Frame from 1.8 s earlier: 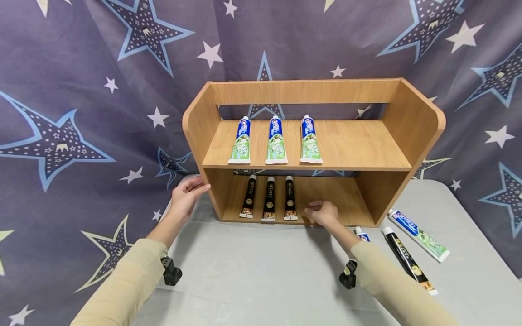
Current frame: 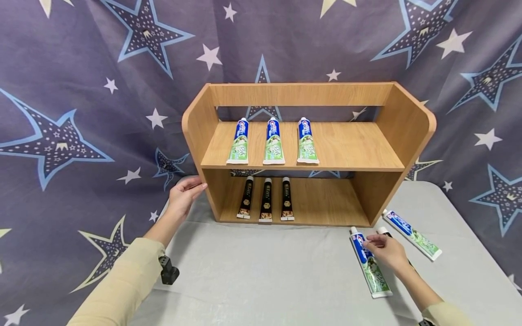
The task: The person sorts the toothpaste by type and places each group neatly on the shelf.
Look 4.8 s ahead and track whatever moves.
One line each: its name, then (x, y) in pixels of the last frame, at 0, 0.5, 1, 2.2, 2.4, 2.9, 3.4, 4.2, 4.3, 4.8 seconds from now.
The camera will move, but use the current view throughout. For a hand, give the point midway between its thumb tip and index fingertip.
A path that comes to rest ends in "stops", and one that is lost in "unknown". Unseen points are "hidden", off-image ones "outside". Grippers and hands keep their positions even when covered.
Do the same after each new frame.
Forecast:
blue and green toothpaste tube: (369, 264) (369, 264) (369, 264) (372, 259) (370, 259) (367, 259) (369, 260) (380, 245) (383, 245) (392, 239)
right hand: (360, 242) (359, 247) (359, 248) (356, 255) (354, 254) (352, 254) (355, 251) (355, 233) (355, 232) (357, 220)

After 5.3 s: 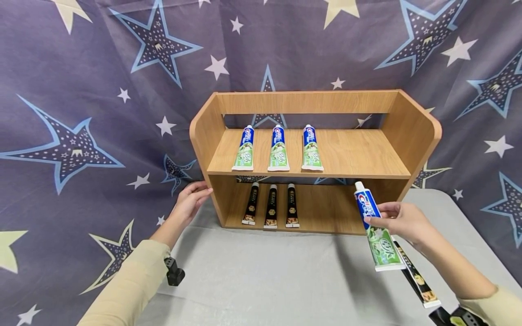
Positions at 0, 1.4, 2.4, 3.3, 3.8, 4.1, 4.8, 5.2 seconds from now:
blue and green toothpaste tube: (378, 228) (367, 177) (347, 148) (340, 149) stops
right hand: (362, 217) (355, 164) (342, 144) (339, 145) (339, 146) (344, 148) (360, 176) (363, 209)

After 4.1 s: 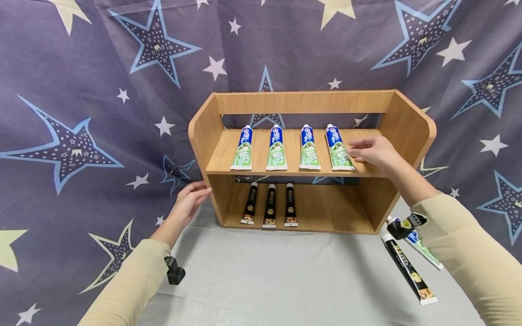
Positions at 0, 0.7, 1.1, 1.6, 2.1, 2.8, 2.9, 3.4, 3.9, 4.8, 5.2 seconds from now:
black toothpaste tube: (408, 268) (408, 268) (408, 268) (408, 268) (408, 268) (408, 268) (408, 268) (406, 269) (402, 269) (390, 263) (379, 256)
right hand: (341, 148) (357, 175) (360, 207) (372, 235) (382, 240) (392, 250) (393, 251) (394, 257) (392, 260) (376, 252) (366, 244)

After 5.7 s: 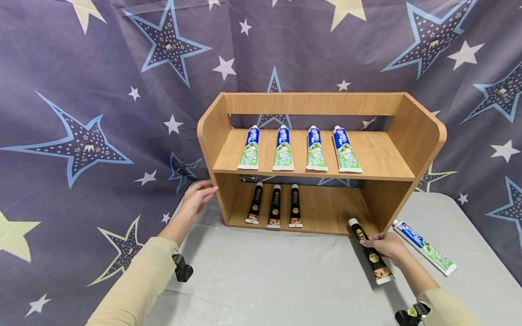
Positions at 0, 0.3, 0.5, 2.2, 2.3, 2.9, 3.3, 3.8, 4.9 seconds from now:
black toothpaste tube: (370, 252) (360, 249) (355, 244) (322, 212) (321, 212) (316, 208) stops
right hand: (358, 243) (349, 240) (342, 237) (315, 207) (314, 206) (314, 206) (315, 205) (318, 209) (340, 234)

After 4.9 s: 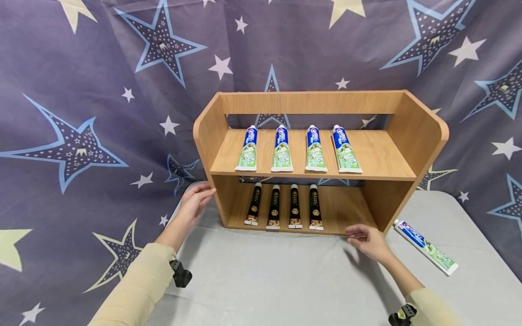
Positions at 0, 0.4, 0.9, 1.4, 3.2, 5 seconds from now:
blue and green toothpaste tube: (427, 247) (427, 247) (427, 247) (427, 247) (424, 249) (409, 250)
right hand: (340, 234) (359, 245) (385, 247) (404, 239) stops

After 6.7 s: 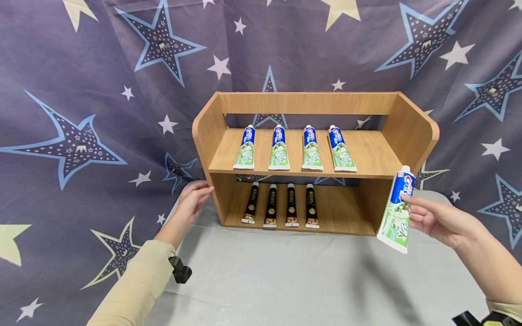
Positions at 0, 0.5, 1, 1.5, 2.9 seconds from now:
blue and green toothpaste tube: (397, 210) (393, 188) (390, 169) (378, 156) (368, 150)
right hand: (397, 197) (391, 175) (387, 155) (378, 146) (365, 143)

